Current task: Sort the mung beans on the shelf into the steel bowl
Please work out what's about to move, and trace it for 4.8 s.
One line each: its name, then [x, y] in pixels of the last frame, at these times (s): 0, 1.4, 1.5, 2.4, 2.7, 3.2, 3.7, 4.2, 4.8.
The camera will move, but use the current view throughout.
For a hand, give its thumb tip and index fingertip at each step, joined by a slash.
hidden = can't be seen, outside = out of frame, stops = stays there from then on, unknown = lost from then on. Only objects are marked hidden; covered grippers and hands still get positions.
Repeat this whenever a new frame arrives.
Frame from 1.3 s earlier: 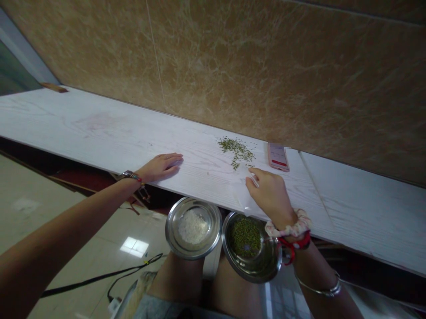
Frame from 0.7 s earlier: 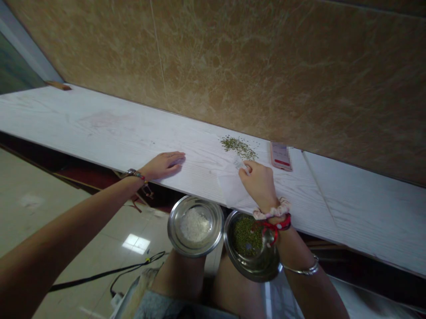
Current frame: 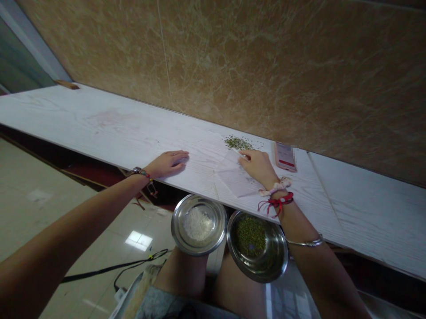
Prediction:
translucent plastic scraper: [238, 181] [271, 170] [270, 173] [267, 183] [271, 194] [277, 202] [278, 207] [276, 202] [277, 191]
loose pile of green mung beans: [238, 144] [245, 150] stops
left hand: [185, 165]/[189, 160] [188, 163]/[190, 159] [193, 161]/[194, 159] [214, 176]/[220, 170] stops
right hand: [241, 160]/[235, 156] [286, 168]/[276, 165] [283, 172]/[274, 170] [281, 184]/[273, 180] [288, 197]/[278, 193] [298, 207]/[288, 202] [303, 219]/[287, 211] [297, 208]/[284, 202] [293, 197]/[283, 189]

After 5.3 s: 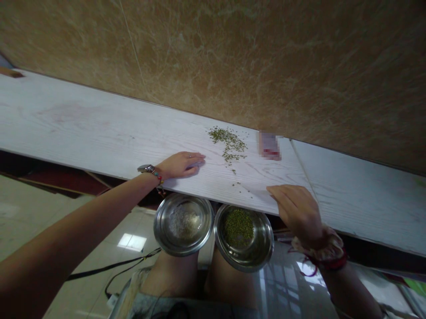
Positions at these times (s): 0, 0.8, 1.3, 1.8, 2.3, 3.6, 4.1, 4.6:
translucent plastic scraper: [260, 193] [264, 195] [264, 191] [262, 188] [257, 193] [247, 192] [249, 192] [250, 197]
right hand: [277, 196]/[262, 190] [285, 203]/[270, 197] [283, 195]/[269, 189] [278, 190]/[268, 186] [279, 197]/[266, 194] [270, 199]/[252, 192] [268, 197]/[252, 191] [272, 203]/[259, 200]

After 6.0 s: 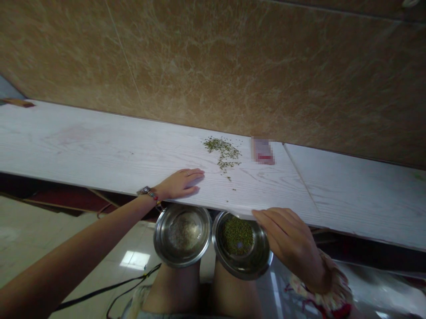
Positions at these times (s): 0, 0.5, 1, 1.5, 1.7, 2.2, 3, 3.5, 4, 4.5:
translucent plastic scraper: [242, 212] [236, 206] [251, 193] [247, 194] [249, 191] [249, 190] [243, 193] [247, 192] [246, 196] [250, 196]
right hand: [266, 221]/[250, 214] [257, 210]/[242, 206] [270, 199]/[258, 192] [267, 199]/[253, 193] [267, 196]/[254, 191] [265, 194]/[255, 189] [261, 198]/[247, 192] [265, 197]/[253, 191] [267, 201]/[253, 195] [270, 201]/[256, 194]

